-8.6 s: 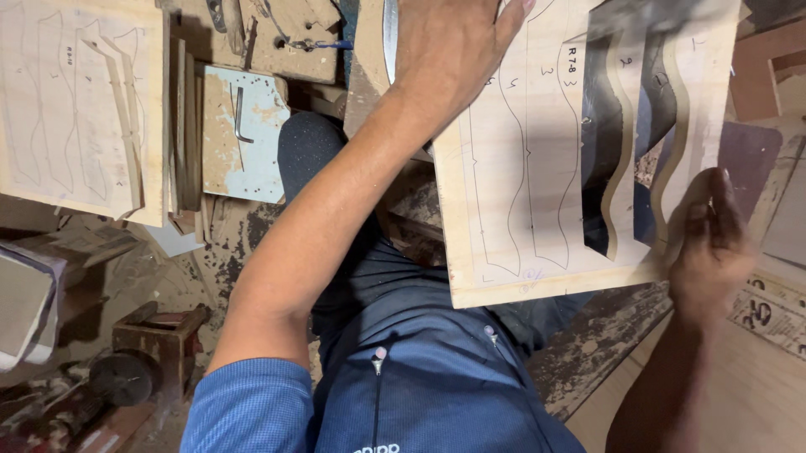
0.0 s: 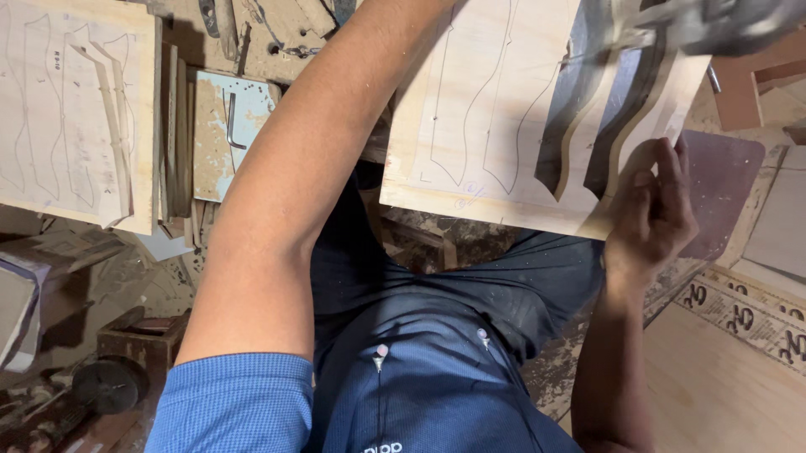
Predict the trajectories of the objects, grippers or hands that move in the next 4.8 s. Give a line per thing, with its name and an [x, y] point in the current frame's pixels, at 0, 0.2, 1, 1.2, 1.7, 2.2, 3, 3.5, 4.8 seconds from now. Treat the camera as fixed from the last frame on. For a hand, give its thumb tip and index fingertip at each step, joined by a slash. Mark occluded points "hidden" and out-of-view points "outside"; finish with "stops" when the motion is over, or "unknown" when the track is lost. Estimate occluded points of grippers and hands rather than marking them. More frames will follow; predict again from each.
plywood board with wavy outlines and cutouts: [554, 82] [557, 82] [539, 74] [543, 76] [542, 74] [542, 63] [546, 54] [552, 55] [571, 43]
wavy plywood strip: [528, 76] [530, 76] [515, 73] [521, 76] [525, 74] [527, 63] [529, 58] [533, 55] [538, 41]
right hand: [645, 181]/[660, 145] [651, 180]/[666, 141] [652, 154]/[669, 118] [652, 137]/[674, 105] [667, 106]/[679, 82] [687, 76]/[706, 46] [696, 74]/[701, 38] [699, 87]/[697, 45] [646, 131]/[681, 86]

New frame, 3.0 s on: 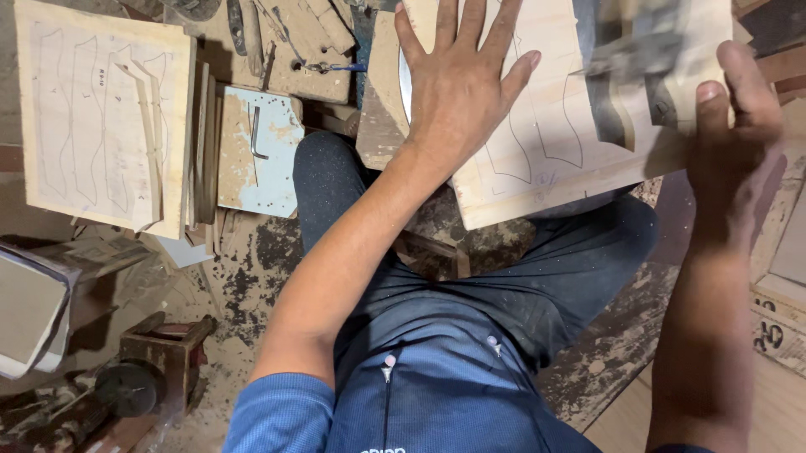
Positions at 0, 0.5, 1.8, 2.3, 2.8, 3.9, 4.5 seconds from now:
plywood board with wavy outlines and cutouts: [564, 65] [570, 66] [589, 55] [586, 60] [596, 70] [606, 69] [607, 79]
wavy plywood strip: [548, 69] [552, 66] [556, 53] [557, 58] [565, 62] [573, 56] [564, 52]
left hand: [532, 54]/outside [536, 36]/outside unknown
right hand: [713, 85]/[718, 50] [716, 98]/[714, 57] [663, 140]/[698, 97] [658, 141]/[697, 109] [656, 156]/[697, 121] [648, 172]/[681, 138] [647, 167]/[675, 139]

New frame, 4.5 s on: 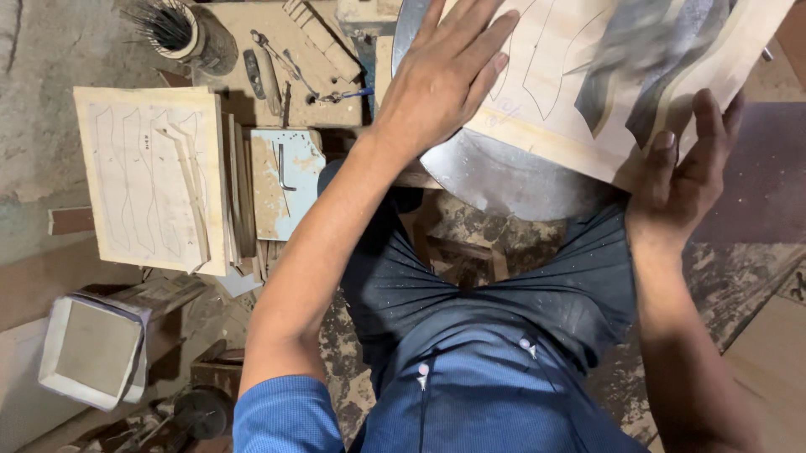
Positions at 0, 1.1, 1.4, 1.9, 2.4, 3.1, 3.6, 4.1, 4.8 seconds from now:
plywood board with wavy outlines and cutouts: [611, 57] [599, 35] [586, 32] [572, 24] [568, 15] [563, 15] [526, 35] [422, 65] [422, 141]
wavy plywood strip: [560, 38] [557, 22] [558, 23] [554, 20] [548, 14] [559, 13] [537, 27] [434, 59] [447, 143]
left hand: [502, 63]/[509, 20] [500, 48]/outside [497, 48]/outside [503, 50]/outside [530, 76]/outside [532, 114]/[524, 6] unknown
right hand: [674, 142]/[703, 108] [702, 98]/[726, 57] [693, 80]/[711, 37] [711, 50]/[742, 5] [722, 20]/outside [651, 65]/[687, 13] [539, 98]/[610, 27] [601, 76]/[617, 38] [590, 55]/[582, 10]

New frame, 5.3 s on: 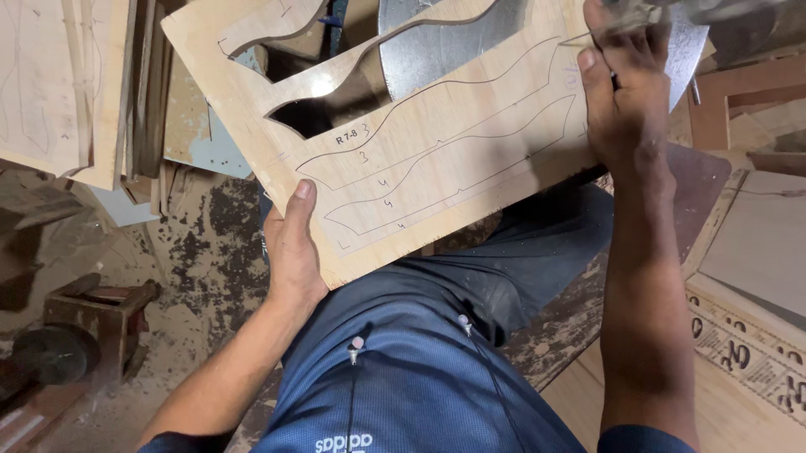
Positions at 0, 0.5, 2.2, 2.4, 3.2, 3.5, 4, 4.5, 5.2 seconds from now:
plywood board with wavy outlines and cutouts: [397, 113] [398, 90] [430, 34] [427, 71] [494, 124] [495, 128] [489, 125] [486, 126] [481, 125]
wavy plywood strip: [431, 113] [434, 96] [446, 38] [453, 81] [532, 128] [530, 127] [521, 125] [519, 127] [512, 124]
left hand: [304, 185]/[321, 170] [299, 158]/[317, 147] [250, 0]/outside unknown
right hand: [587, 56]/[586, 17] [600, 50]/[606, 1] [626, 43]/[644, 2] [628, 27]/outside [640, 24]/[648, 12] [640, 15]/[650, 7] [636, 25]/outside [653, 34]/outside [642, 39]/outside

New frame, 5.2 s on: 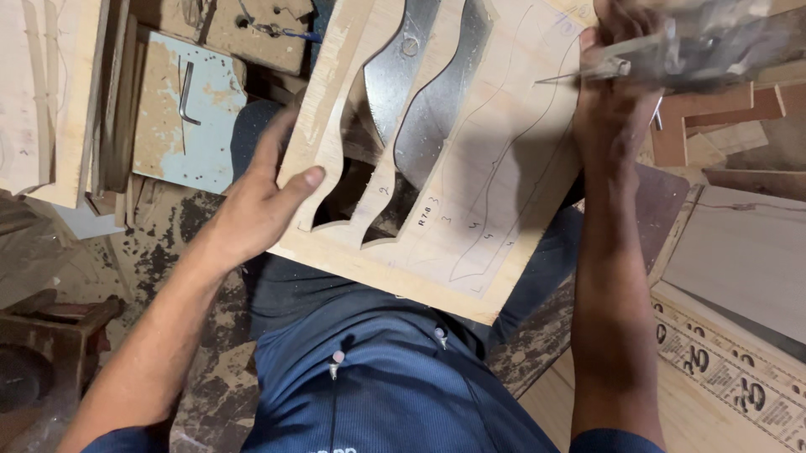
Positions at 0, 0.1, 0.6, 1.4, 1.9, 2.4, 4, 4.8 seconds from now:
plywood board with wavy outlines and cutouts: [443, 141] [445, 142] [440, 143] [451, 136] [470, 111] [483, 113] [456, 124] [447, 124]
wavy plywood strip: [474, 141] [471, 143] [466, 140] [461, 142] [467, 150] hidden outside outside
left hand: [323, 166]/[301, 115] [345, 161]/[305, 80] [500, 112]/[525, 36] [504, 104]/[522, 30] [497, 89]/[481, 84] outside [523, 131]/[533, 77] [535, 121]/[534, 103]
right hand: [595, 62]/[634, 12] [585, 55]/[630, 14] [601, 56]/[634, 22] [603, 58]/[636, 41] [413, 265]/[389, 243] [515, 280]/[453, 269] outside unknown

